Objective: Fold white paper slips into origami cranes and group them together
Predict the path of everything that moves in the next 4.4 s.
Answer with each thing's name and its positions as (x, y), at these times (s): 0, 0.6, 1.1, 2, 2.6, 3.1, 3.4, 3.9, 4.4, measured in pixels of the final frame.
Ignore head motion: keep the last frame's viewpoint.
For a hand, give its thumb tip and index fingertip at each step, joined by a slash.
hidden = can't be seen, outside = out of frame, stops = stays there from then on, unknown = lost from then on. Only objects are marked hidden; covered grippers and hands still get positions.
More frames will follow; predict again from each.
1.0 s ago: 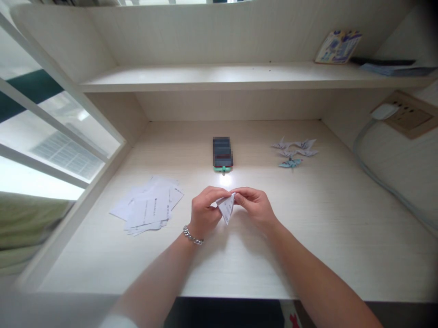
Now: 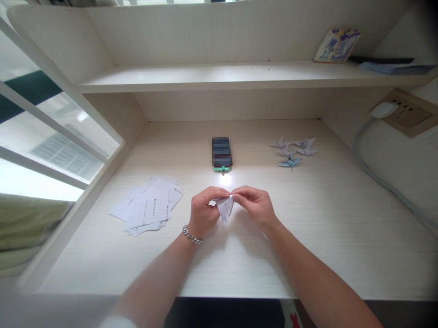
folded white paper slip: (225, 207) (229, 202) (229, 200) (223, 202) (221, 207) (222, 208) (222, 209) (225, 203) (229, 196)
left hand: (230, 202)/(231, 197) (225, 199)/(228, 192) (227, 196)/(228, 192) (228, 201)/(228, 195) (231, 205)/(231, 198) (231, 206)/(233, 200) (232, 206)/(233, 200) (227, 198)/(226, 195) (221, 187)/(225, 184)

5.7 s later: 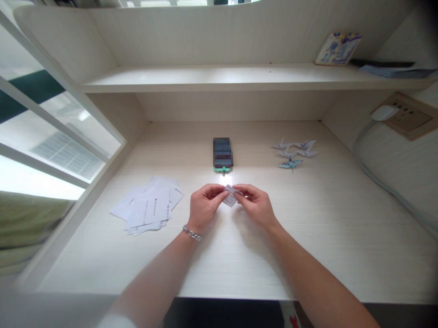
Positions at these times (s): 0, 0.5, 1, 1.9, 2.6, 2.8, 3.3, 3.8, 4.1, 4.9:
folded white paper slip: (230, 197) (232, 199) (232, 201) (231, 203) (231, 205) (230, 207) (230, 208) (226, 200) (227, 199) (224, 194)
left hand: (229, 195)/(225, 189) (230, 196)/(228, 191) (230, 197)/(229, 193) (231, 197)/(228, 191) (229, 194)/(228, 190) (228, 194)/(228, 189) (228, 194)/(228, 190) (224, 191)/(217, 185) (224, 190)/(213, 184) (219, 187)/(206, 182)
right hand: (236, 195)/(233, 188) (235, 195)/(233, 190) (235, 196)/(233, 192) (235, 196)/(231, 193) (234, 197)/(232, 192) (233, 198)/(230, 194) (232, 199)/(230, 195) (231, 198)/(233, 189) (234, 193)/(236, 186) (225, 202)/(225, 203)

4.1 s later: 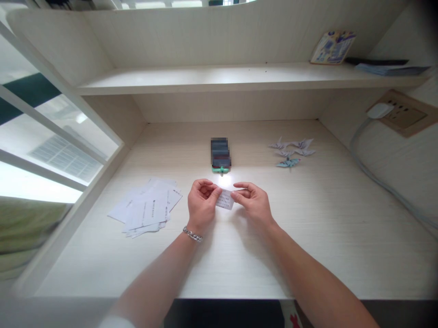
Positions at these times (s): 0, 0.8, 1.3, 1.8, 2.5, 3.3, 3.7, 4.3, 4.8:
folded white paper slip: (225, 199) (223, 195) (223, 196) (227, 206) (233, 204) (234, 198) (234, 198) stops
left hand: (222, 190)/(211, 184) (217, 187)/(205, 183) (218, 187)/(207, 183) (227, 195)/(218, 188) (231, 198)/(226, 190) (235, 201)/(228, 191) (230, 193)/(228, 188) (241, 207)/(235, 199) (242, 210)/(234, 200)
right hand: (233, 193)/(235, 186) (224, 202)/(224, 203) (227, 196)/(228, 201) (227, 199)/(226, 201) (233, 193)/(232, 195) (238, 188)/(236, 190) (238, 187)/(237, 188) (241, 185)/(240, 186) (241, 185)/(240, 186)

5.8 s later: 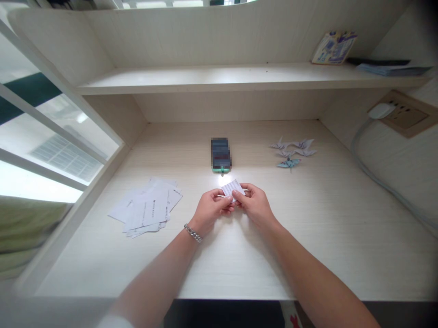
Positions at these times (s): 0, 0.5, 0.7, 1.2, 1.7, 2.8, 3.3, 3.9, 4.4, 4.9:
left hand: (235, 198)/(232, 198) (234, 199)/(230, 193) (235, 200)/(230, 192) (237, 204)/(230, 191) (233, 198)/(227, 186) (230, 195)/(229, 189) (232, 196)/(229, 190) (230, 196)/(228, 189) (228, 196)/(226, 188) (228, 196)/(229, 193)

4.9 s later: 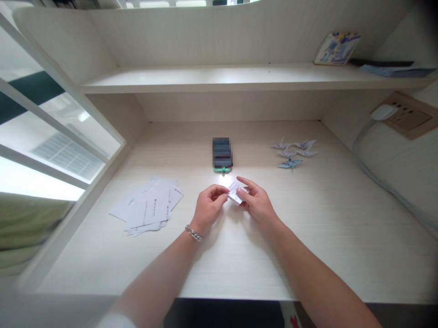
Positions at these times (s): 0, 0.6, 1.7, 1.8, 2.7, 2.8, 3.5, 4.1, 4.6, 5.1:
left hand: (228, 196)/(229, 193) (229, 199)/(227, 189) (229, 196)/(226, 192) (230, 197)/(227, 192) (227, 196)/(229, 192) (226, 196)/(229, 192) (223, 195)/(228, 191) (225, 193)/(228, 190) (226, 190)/(224, 183) (228, 192)/(224, 184)
right hand: (238, 189)/(236, 179) (228, 207)/(228, 190) (235, 197)/(227, 194) (236, 196)/(228, 193) (237, 197)/(228, 193) (236, 197)/(228, 193) (237, 197)/(228, 192) (233, 201)/(227, 194) (234, 193)/(233, 185) (234, 191)/(234, 196)

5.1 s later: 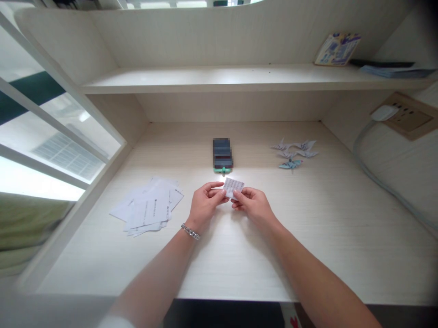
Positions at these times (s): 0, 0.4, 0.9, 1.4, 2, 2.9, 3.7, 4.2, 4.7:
folded white paper slip: (233, 189) (232, 191) (230, 192) (230, 199) (230, 202) (230, 202) (230, 204) (227, 206) (229, 208)
left hand: (228, 192)/(224, 185) (232, 198)/(231, 195) (233, 198)/(231, 198) (229, 194)/(229, 195) (231, 197)/(230, 193) (229, 194)/(224, 195) (226, 197)/(227, 195) (224, 198)/(224, 196) (226, 199)/(228, 199)
right hand: (235, 191)/(234, 196) (234, 195)/(235, 195) (233, 198)/(233, 199) (234, 197)/(233, 190) (234, 197)/(229, 192) (232, 198)/(234, 201) (232, 200)/(227, 194) (232, 206)/(228, 198) (232, 202)/(229, 200)

